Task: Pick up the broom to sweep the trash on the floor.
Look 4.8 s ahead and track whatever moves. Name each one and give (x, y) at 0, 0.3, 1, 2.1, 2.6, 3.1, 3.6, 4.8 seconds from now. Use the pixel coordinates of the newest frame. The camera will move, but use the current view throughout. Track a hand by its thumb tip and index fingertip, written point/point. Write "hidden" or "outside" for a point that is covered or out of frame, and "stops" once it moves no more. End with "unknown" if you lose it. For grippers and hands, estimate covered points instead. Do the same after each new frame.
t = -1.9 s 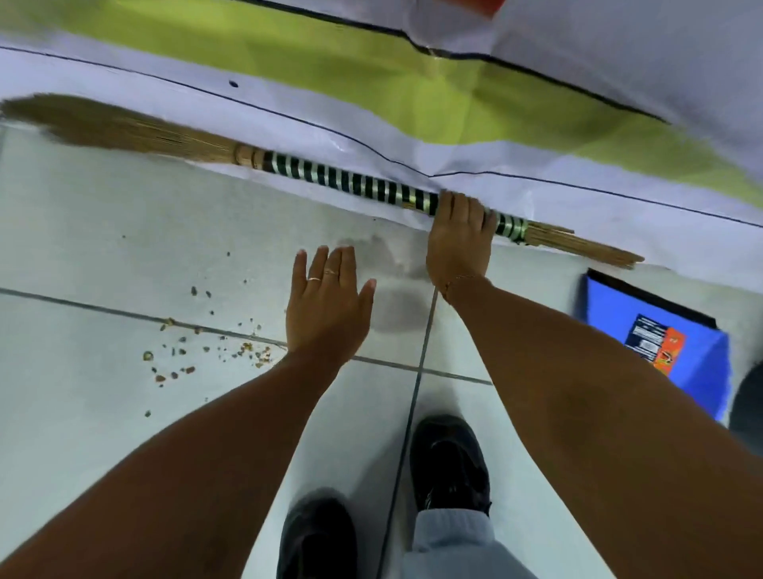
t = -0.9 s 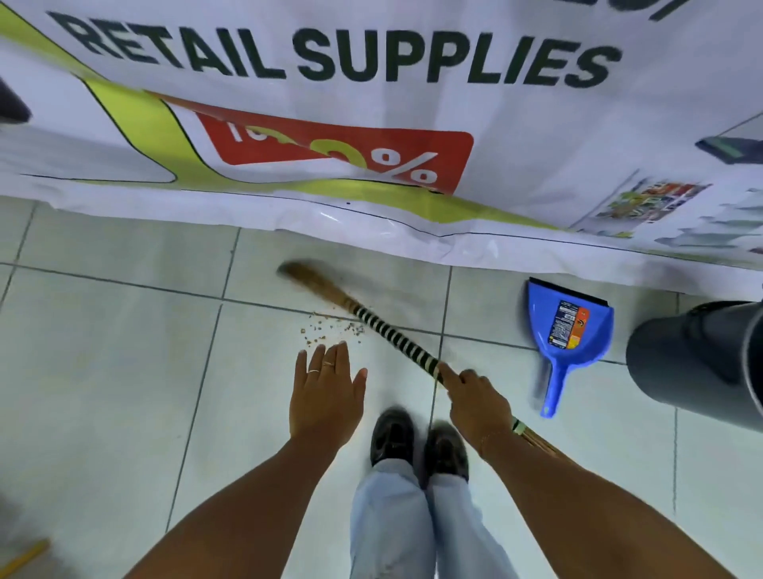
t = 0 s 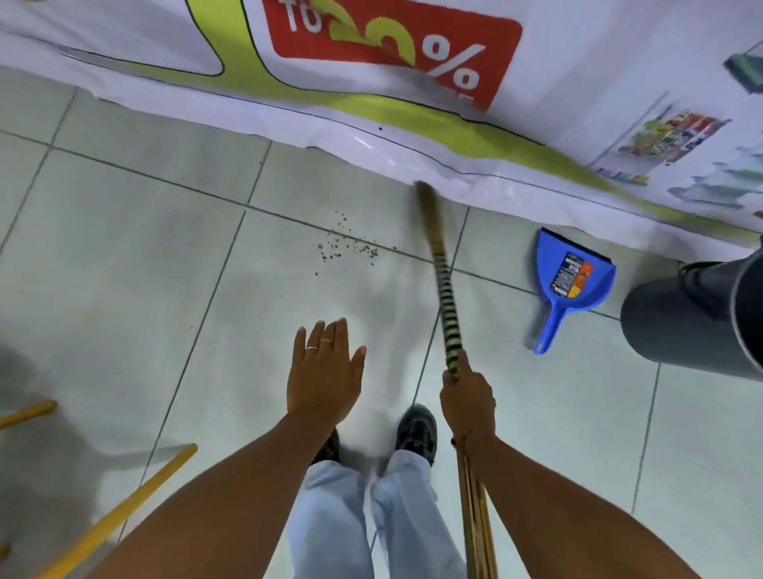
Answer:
grass broom with striped handle: (449, 316) (408, 350) (324, 282) (338, 178) (350, 188) (373, 199) (360, 232) (195, 354)
pile of brown crumbs: (346, 247) (346, 247) (346, 247) (346, 247) (320, 243) (320, 243) (310, 243) (310, 243)
left hand: (359, 347)/(335, 328) (340, 346)/(320, 334) (249, 306)/(237, 278) (279, 219)/(277, 243) (295, 216)/(294, 246) (290, 220)/(280, 235) (260, 265)/(257, 278) (136, 322)/(151, 329)
right hand: (450, 373)/(460, 351) (412, 391)/(423, 382) (348, 342)/(359, 328) (387, 212)/(380, 204) (446, 245)/(422, 224) (442, 242)/(425, 233) (438, 294)/(441, 298) (313, 448)/(302, 413)

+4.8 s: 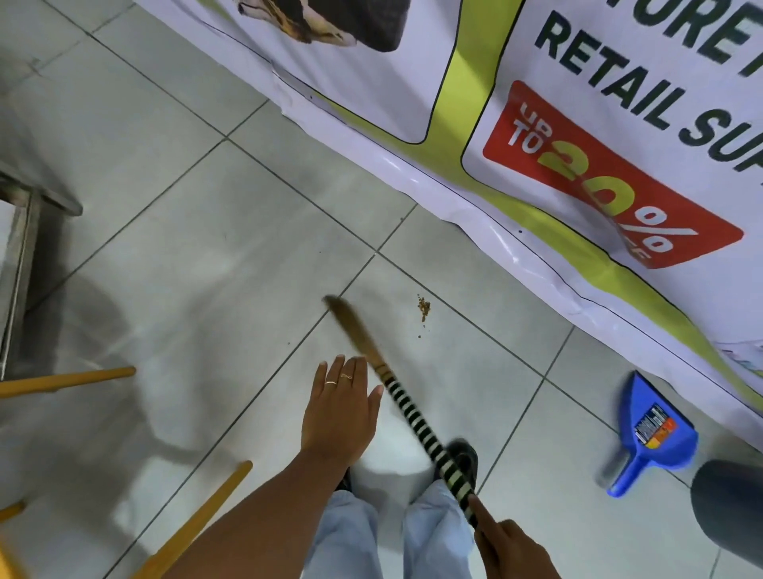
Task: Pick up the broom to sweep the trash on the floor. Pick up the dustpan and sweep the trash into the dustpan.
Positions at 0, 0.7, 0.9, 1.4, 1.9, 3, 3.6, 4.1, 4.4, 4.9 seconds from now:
grass broom with striped handle: (423, 432) (498, 433) (510, 422) (626, 414) (747, 508) (691, 492) (518, 363) (490, 386) (492, 400) (487, 403)
blue plastic dustpan: (653, 430) (653, 430) (653, 430) (653, 430) (653, 430) (617, 446) (462, 388) (403, 365) (398, 336) (395, 335)
pile of brown crumbs: (423, 307) (423, 307) (423, 307) (423, 307) (423, 307) (423, 307) (423, 307) (423, 307) (419, 308) (389, 324)
left hand: (376, 379)/(356, 378) (431, 409)/(406, 399) (443, 399)/(413, 405) (613, 424)/(569, 398) (681, 481)/(662, 459) (590, 493)/(570, 473) (423, 434)/(415, 416) (374, 404)/(362, 392) (363, 370)/(351, 348) (358, 370)/(349, 349)
right hand: (476, 558)/(463, 511) (540, 483)/(527, 458) (554, 477)/(543, 447) (676, 501)/(645, 465) (759, 573)/outside (685, 522)/(690, 515) (518, 400)/(527, 389) (493, 422)/(500, 394) (506, 432)/(503, 410) (499, 427)/(496, 407)

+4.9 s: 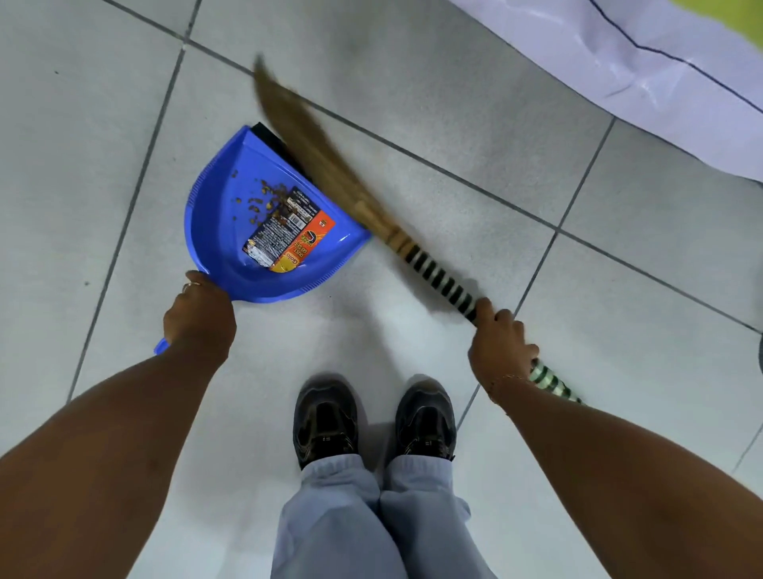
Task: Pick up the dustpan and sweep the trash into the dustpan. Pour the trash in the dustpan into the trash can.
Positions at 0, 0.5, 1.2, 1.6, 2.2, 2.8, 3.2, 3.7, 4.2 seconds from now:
grass broom with striped handle: (465, 303) (434, 309) outside outside outside outside outside outside (753, 13)
blue plastic dustpan: (269, 224) (280, 239) (647, 231) outside outside outside outside (644, 44) (708, 157)
pile of brown crumbs: (269, 199) (274, 209) (472, 143) outside outside hidden hidden hidden hidden
left hand: (213, 309)/(186, 274) (236, 321)/(218, 299) (555, 504)/(491, 427) outside outside outside outside (574, 152)/(547, 149) (696, 229)/(652, 204)
right hand: (488, 341)/(480, 306) (465, 359)/(456, 309) outside outside outside outside outside outside outside

